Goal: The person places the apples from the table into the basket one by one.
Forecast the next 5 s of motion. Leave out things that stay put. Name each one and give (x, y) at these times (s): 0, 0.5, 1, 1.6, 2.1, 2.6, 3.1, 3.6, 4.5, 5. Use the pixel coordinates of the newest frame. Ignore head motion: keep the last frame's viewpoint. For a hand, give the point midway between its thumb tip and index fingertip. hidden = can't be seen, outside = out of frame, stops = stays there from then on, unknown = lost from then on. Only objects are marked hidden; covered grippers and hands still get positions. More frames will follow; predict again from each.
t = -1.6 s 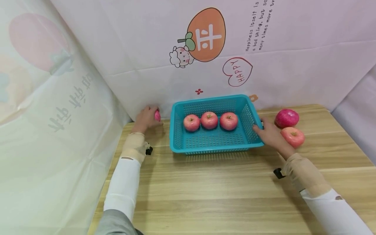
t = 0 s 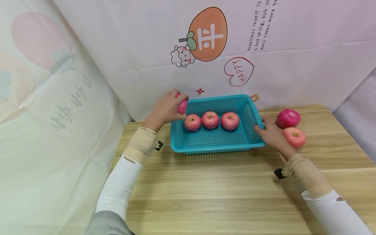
magenta round fruit: (181, 105) (191, 105) (200, 106) (209, 108) (217, 111) (225, 115) (231, 120) (235, 125) (237, 134) (238, 138)
left hand: (191, 108) (202, 109) (211, 110) (220, 112) (226, 116) (235, 120) (240, 126) (243, 130) (245, 140) (248, 142)

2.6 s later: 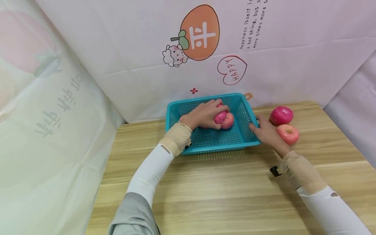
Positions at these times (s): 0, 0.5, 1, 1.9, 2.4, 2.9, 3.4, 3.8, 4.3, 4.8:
magenta round fruit: (219, 115) (226, 120) (229, 125) (232, 134) (233, 137) (233, 137) (233, 137) stops
left hand: (229, 119) (234, 125) (237, 129) (240, 139) (243, 141) (242, 141) (243, 138) (243, 135) (231, 127) (215, 124)

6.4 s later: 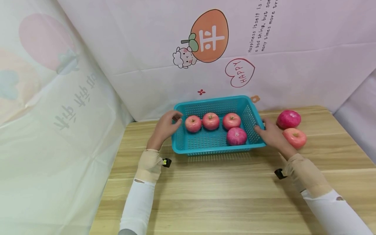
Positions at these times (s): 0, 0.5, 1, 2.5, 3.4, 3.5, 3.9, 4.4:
left hand: (186, 118) (178, 119) (180, 123) (181, 128) stops
right hand: (261, 123) (261, 123) (261, 123) (262, 124) (278, 124) (282, 125) (289, 127) (284, 135)

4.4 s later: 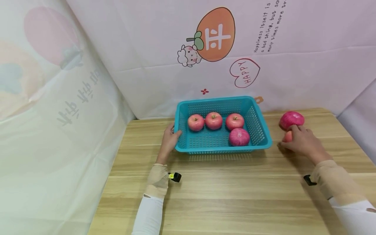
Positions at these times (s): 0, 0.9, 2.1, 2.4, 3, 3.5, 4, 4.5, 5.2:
pink apple: (292, 139) (291, 138) (283, 122) (277, 119) (261, 116) (251, 115) (245, 114) (242, 114) (232, 115)
right hand: (288, 137) (288, 138) (278, 123) (273, 119) (257, 117) (249, 117) (241, 117) (237, 117) (228, 117)

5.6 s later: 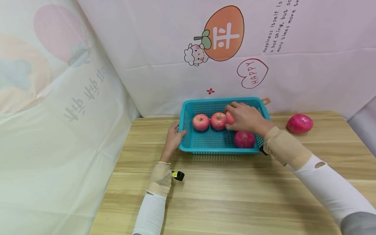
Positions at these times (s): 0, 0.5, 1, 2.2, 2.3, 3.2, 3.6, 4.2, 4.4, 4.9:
pink apple: (233, 118) (227, 122) (221, 126) (217, 130) (217, 130) (220, 132) (220, 138) (221, 139) stops
right hand: (229, 120) (223, 125) (217, 130) (216, 136) (215, 136) (217, 138) (218, 142) stops

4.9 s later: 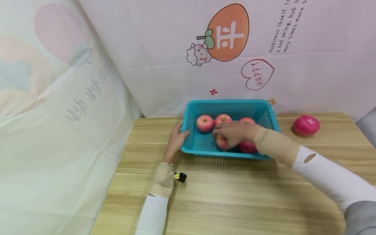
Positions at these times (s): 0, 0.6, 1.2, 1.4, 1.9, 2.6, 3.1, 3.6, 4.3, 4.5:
right hand: (222, 143) (227, 135) (246, 122) (255, 117) (278, 110) (295, 111) (296, 116) (295, 119) (297, 123) (297, 124)

